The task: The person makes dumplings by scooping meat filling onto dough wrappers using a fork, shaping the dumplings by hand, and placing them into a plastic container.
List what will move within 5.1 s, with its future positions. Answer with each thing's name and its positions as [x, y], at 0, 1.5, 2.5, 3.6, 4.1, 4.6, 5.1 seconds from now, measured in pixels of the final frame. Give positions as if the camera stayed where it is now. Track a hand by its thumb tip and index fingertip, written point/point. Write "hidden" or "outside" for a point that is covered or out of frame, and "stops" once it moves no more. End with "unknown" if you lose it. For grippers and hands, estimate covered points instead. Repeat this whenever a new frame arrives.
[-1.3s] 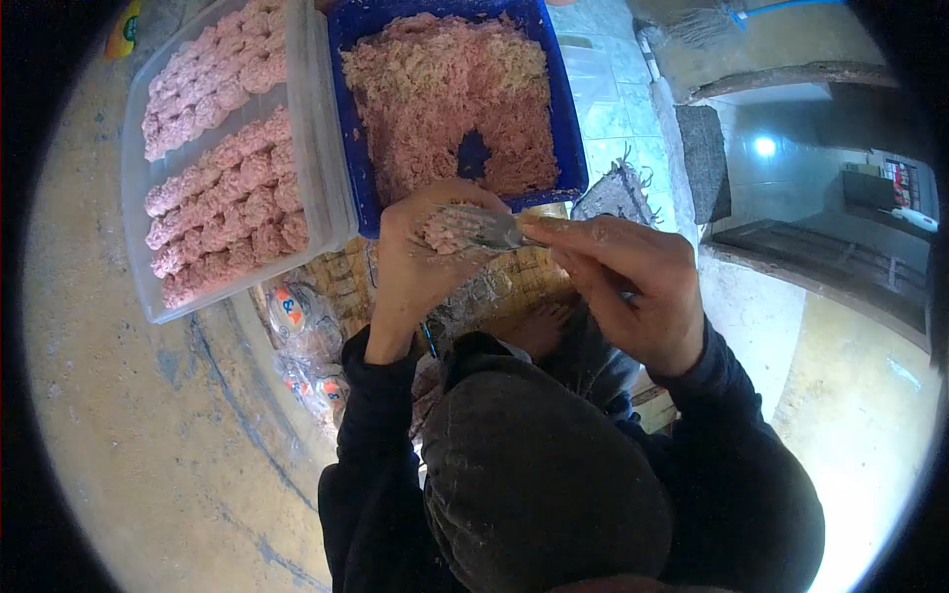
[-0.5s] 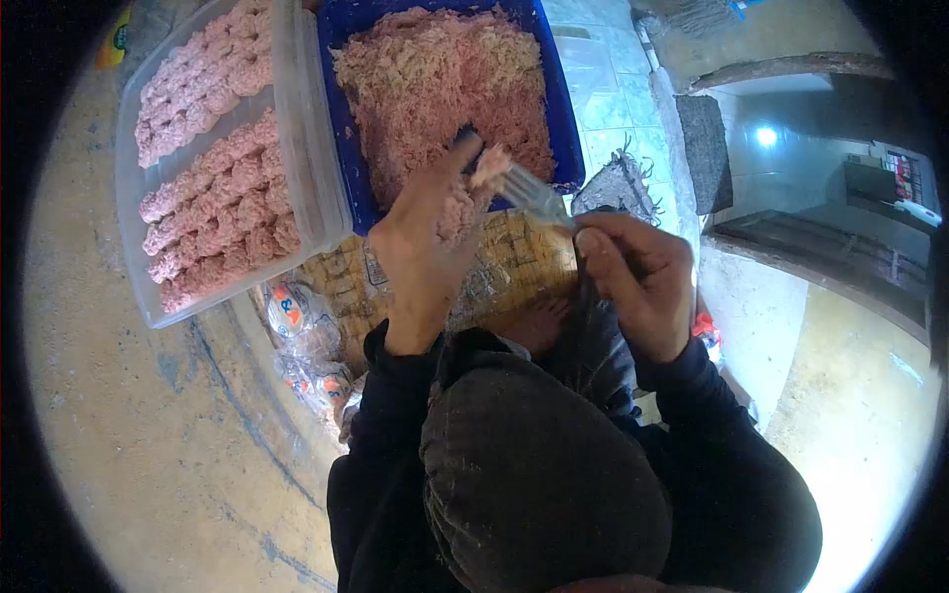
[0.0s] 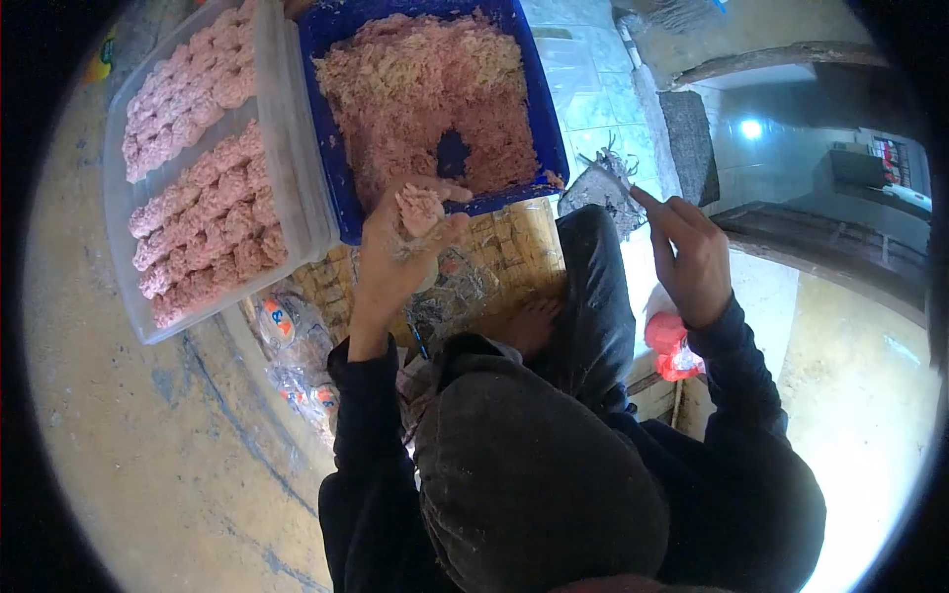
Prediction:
metal fork: [617, 175] [474, 249] [509, 232] [389, 302] [405, 283] [413, 266] [408, 280]
meat dumpling: [418, 209] [442, 257] [448, 240] [168, 156] [205, 122] [201, 130] [229, 118]
round dumpling wrapper with meat filling: hidden hidden hidden [405, 258] [405, 258] [407, 262] [420, 270]
left hand: [467, 214]/[453, 183] [504, 295]/[480, 262] [516, 251]/[490, 213] [194, 149]/[181, 122] [228, 133]/[216, 110] [215, 135]/[218, 100] [208, 134]/[180, 96]
right hand: [656, 226]/[642, 198] [539, 253]/[545, 240] [574, 261]/[575, 266] [414, 310]/[413, 298] [419, 281]/[414, 267] [437, 278]/[441, 262] [439, 292]/[437, 277]

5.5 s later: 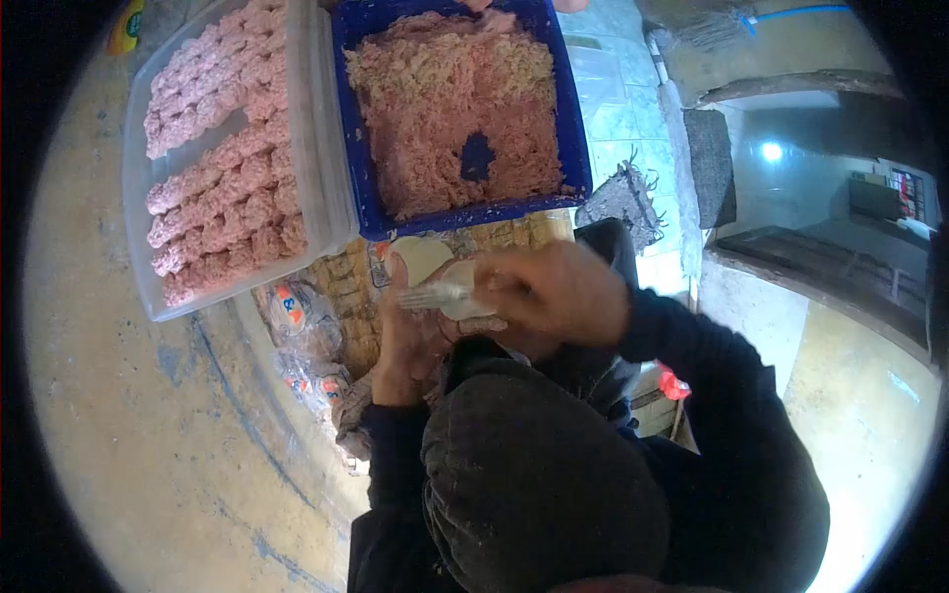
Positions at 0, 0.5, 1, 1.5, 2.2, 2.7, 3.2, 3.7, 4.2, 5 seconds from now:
metal fork: [442, 295] [461, 261] [479, 228] [496, 199] [494, 201] [493, 203] [501, 229] [496, 236] [470, 226] [467, 231]
round dumpling wrapper with meat filling: [466, 291] [407, 273] [418, 258] [469, 187] [401, 239] [437, 229] [467, 249] [461, 252] [455, 247] [430, 229]
left hand: [404, 262]/[462, 255] [404, 266]/[427, 253] [397, 247]/[427, 228] [425, 169]/[470, 141] [363, 224]/[407, 197] [406, 207]/[448, 189] [436, 220]/[466, 212] [438, 220]/[470, 211] [421, 218]/[455, 200] [477, 246]/[451, 203]
right hand: [486, 303]/[484, 278] [518, 147]/[520, 143] [541, 172]/[551, 161] [546, 249]/[513, 202] [512, 146]/[512, 141] [517, 201]/[515, 195] [532, 228]/[540, 222] [525, 232]/[544, 224] [491, 230]/[508, 227] [513, 255]/[521, 254]

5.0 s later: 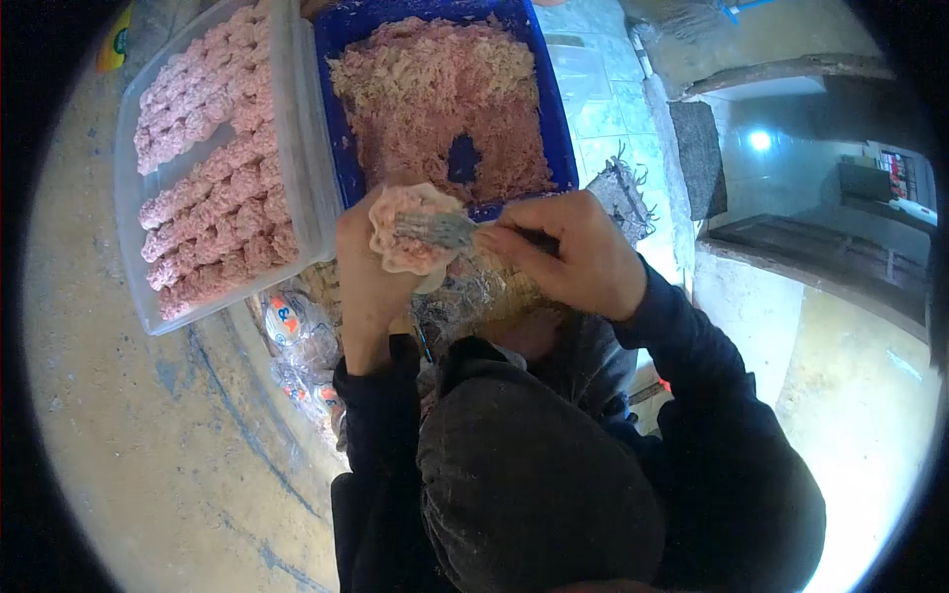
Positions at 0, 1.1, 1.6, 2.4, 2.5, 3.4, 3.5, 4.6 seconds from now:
metal fork: [452, 230] [437, 245] [466, 217] [450, 246] [435, 244] [436, 240] [452, 242] [455, 239]
round dumpling wrapper with meat filling: [414, 228] [397, 262] [373, 244] [356, 225] [384, 229] [381, 226] [397, 233] [414, 231]
left hand: [463, 244]/[437, 203] [511, 285]/[451, 181] [457, 266]/[435, 168] [433, 253]/[406, 185] [486, 263]/[416, 199] [445, 271]/[454, 175] [457, 268]/[462, 194] [442, 237]/[442, 214]
right hand: [498, 251]/[507, 250] [490, 253]/[486, 244] [509, 252]/[519, 255] [493, 265]/[501, 263] [481, 269]/[487, 266] [475, 264]/[489, 270] [509, 257]/[519, 257] [498, 257]/[488, 233]

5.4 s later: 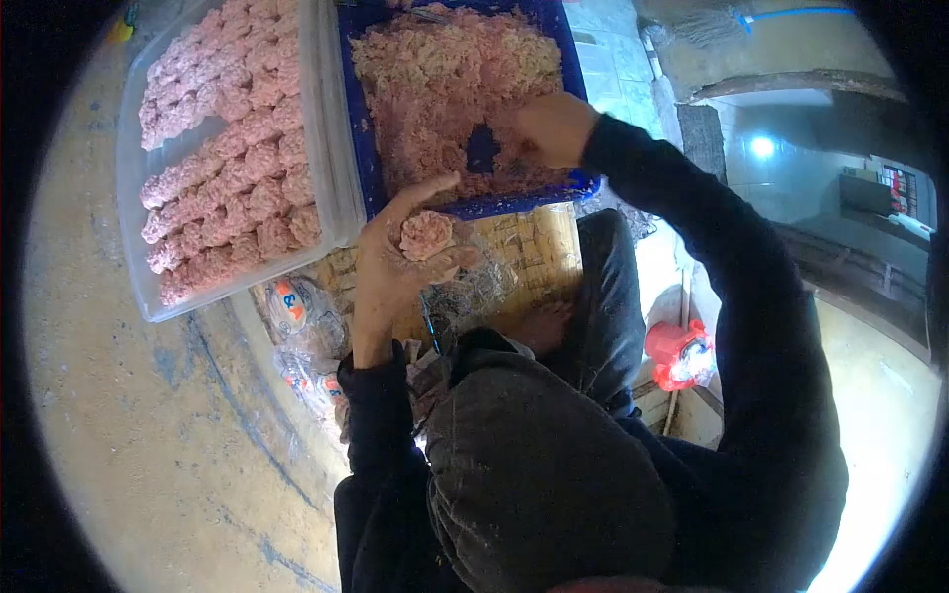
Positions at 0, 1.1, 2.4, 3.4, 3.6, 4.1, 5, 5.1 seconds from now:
metal fork: hidden [511, 236] [517, 164] [515, 206] [543, 125] [523, 177] [531, 230] [528, 242]
round dumpling wrapper with meat filling: [426, 234] [459, 233] [442, 201] [468, 235] [418, 227] [429, 222] [448, 244] [450, 249]
left hand: [476, 247]/[452, 204] [519, 254]/[497, 232] [487, 218]/[464, 183] [521, 250]/[489, 242] [481, 227]/[454, 223] [470, 224]/[450, 221] [502, 254]/[478, 236] [503, 252]/[480, 235]
right hand: [533, 140]/[537, 139] [565, 251]/[549, 225] [543, 152]/[537, 146] [563, 210]/[552, 198] [561, 116]/[561, 110] [535, 158]/[532, 155] [572, 234]/[561, 218] [576, 249]/[567, 232]

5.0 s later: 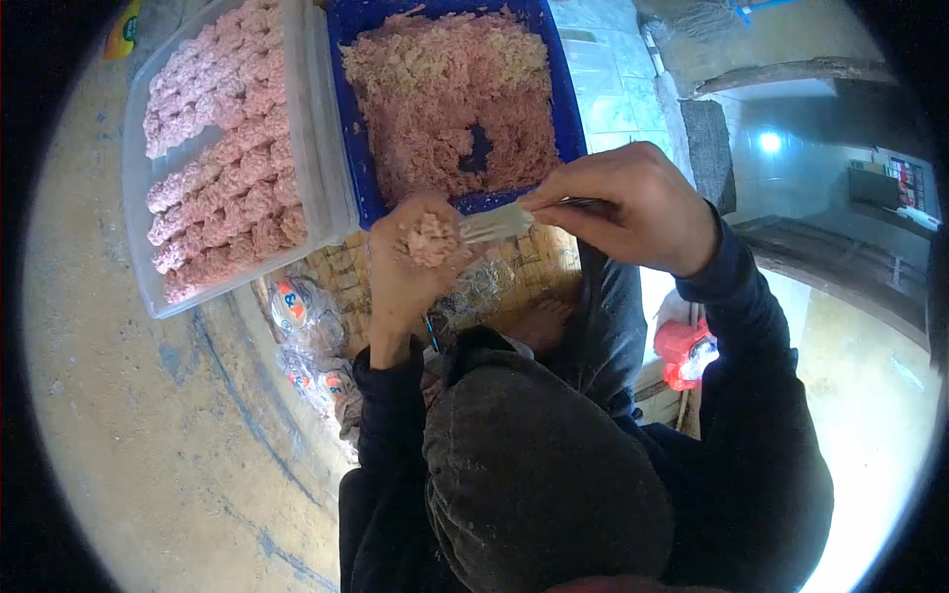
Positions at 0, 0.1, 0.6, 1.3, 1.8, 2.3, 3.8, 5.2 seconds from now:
metal fork: [504, 221] [496, 232] [487, 231] [600, 216] [490, 245] [469, 258] [438, 265] [470, 180]
round dumpling wrapper with meat filling: [430, 239] [432, 243] [447, 235] [459, 217] [440, 244] [174, 218] hidden hidden
round dumpling wrapper with meat filling: hidden hidden hidden hidden hidden [421, 257] [458, 289] [417, 190]
left hand: [483, 247]/[459, 231] [484, 246]/[461, 230] [463, 230]/[452, 200] [506, 230]/[500, 202] [493, 261]/[471, 239] [189, 248]/[180, 180] [378, 235]/[433, 241] [398, 186]/[413, 168]
right hand: [546, 223]/[535, 207] [546, 237]/[537, 220] [531, 241]/[518, 220] [642, 246]/[633, 214] [548, 272]/[554, 260] [512, 279]/[510, 266] [470, 274]/[471, 255] [534, 203]/[506, 181]

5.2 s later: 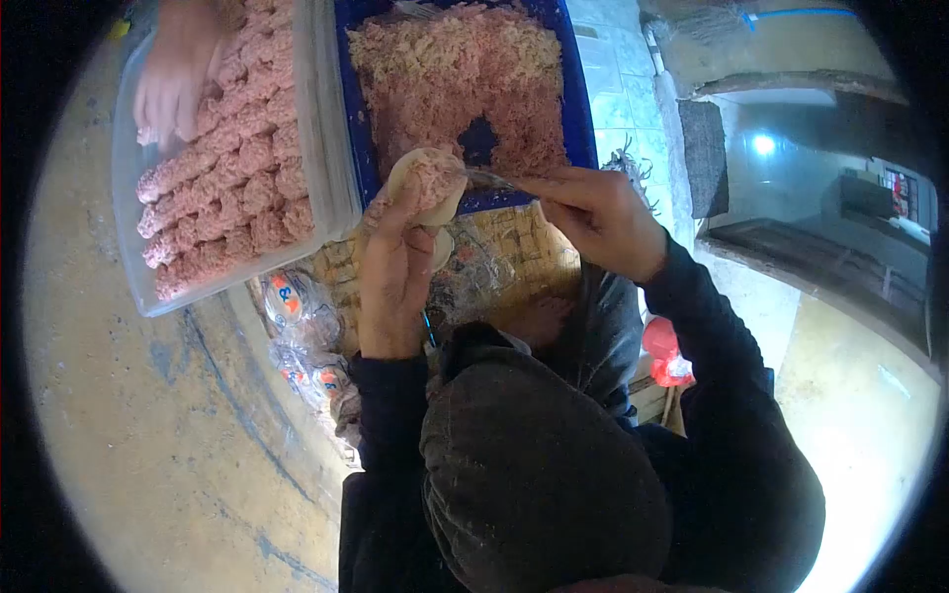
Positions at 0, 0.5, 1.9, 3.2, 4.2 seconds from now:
metal fork: [486, 178] [446, 200] [487, 238] [495, 208] [466, 229]
round dumpling wrapper with meat filling: [427, 185] [405, 195] [441, 239] [448, 250] [436, 233]
left hand: [410, 180]/[424, 162] [369, 190]/[405, 155] [468, 245]/[460, 209] [489, 243]/[482, 197] [533, 243]/[451, 171]
right hand: [551, 205]/[523, 182] [497, 195]/[492, 187] [533, 252]/[536, 246] [535, 219]/[522, 224] [513, 258]/[511, 248]

